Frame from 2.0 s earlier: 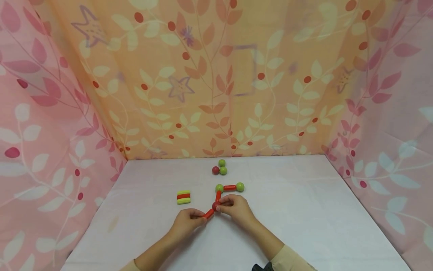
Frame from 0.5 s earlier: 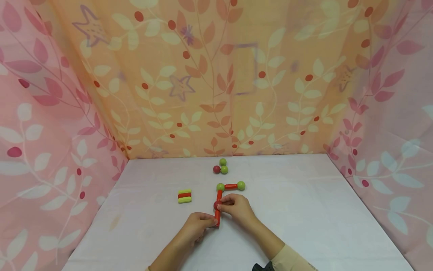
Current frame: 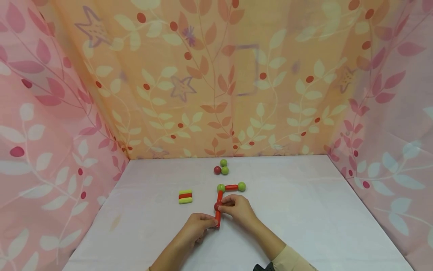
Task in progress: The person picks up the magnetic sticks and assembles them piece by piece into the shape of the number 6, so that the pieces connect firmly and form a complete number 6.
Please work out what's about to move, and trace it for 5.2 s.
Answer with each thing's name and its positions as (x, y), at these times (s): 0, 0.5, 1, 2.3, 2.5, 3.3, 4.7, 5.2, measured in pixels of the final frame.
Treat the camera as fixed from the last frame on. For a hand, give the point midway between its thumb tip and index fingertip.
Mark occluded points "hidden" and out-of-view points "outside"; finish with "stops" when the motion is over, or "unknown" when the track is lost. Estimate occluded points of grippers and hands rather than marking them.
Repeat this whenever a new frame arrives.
green magnetic ball: (225, 171) (225, 171) (225, 171) (225, 170) (224, 172) (228, 199) (222, 229) (220, 229)
right hand: (219, 207) (222, 196) (223, 167) (224, 169) (224, 172) (227, 201) (221, 231) (220, 230)

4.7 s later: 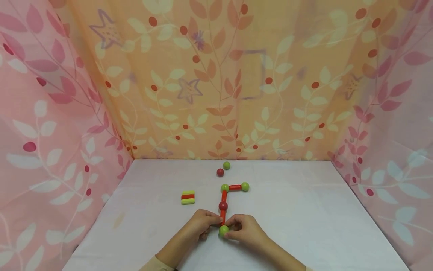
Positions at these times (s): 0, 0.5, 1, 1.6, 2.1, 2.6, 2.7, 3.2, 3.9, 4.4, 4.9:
left hand: (222, 223) (222, 223) (221, 222) (221, 222) (221, 222) (217, 221) (212, 217) (186, 193) stops
right hand: (223, 232) (222, 232) (224, 222) (224, 211) stops

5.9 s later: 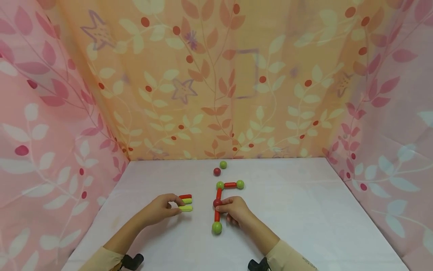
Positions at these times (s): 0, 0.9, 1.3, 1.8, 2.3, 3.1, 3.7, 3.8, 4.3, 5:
green magnetic ball: (216, 228) (216, 228) (216, 228) (216, 228) (216, 228) (216, 222) (215, 221) (215, 221) stops
yellow-green magnetic stick: (185, 209) (212, 244) (216, 245) stops
left hand: (181, 211) (207, 245) (213, 247) (215, 247) (210, 238) (214, 227) (213, 225) stops
right hand: (216, 209) (215, 206) (215, 206) (215, 206) (215, 206) (215, 205) (215, 204) (216, 204) (221, 211) (218, 238)

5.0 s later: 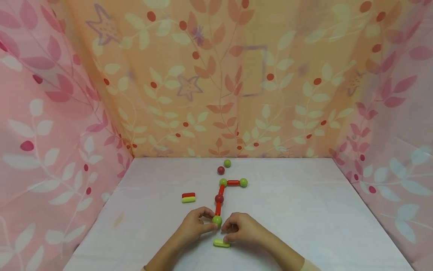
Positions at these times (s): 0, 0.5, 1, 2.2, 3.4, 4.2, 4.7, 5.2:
yellow-green magnetic stick: (221, 243) (220, 244) (220, 244) (231, 201) stops
right hand: (222, 238) (221, 244) (221, 248) (231, 205) (231, 203) (231, 203) (231, 205) (224, 194)

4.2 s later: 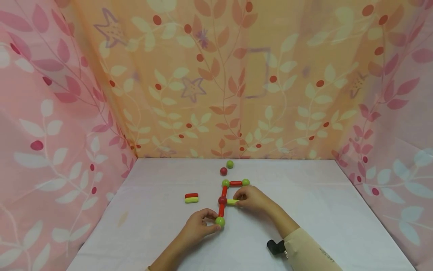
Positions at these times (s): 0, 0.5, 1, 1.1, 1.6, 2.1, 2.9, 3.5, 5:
red magnetic stick: (191, 196) (191, 196) (191, 196) (191, 196) (191, 196) (191, 196) (191, 196) (194, 187) (236, 226)
right hand: (234, 204) (234, 205) (227, 195) (222, 191) (197, 182) (193, 190) (193, 197) (195, 189) (238, 228)

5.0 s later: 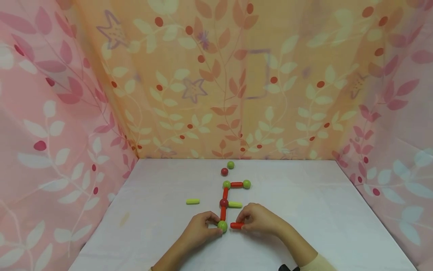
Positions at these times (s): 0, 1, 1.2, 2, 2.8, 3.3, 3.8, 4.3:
left hand: (221, 229) (221, 230) (221, 230) (223, 212) (234, 208) stops
right hand: (239, 228) (236, 232) (236, 232) (236, 232) (236, 232) (236, 232) (240, 211) (229, 167)

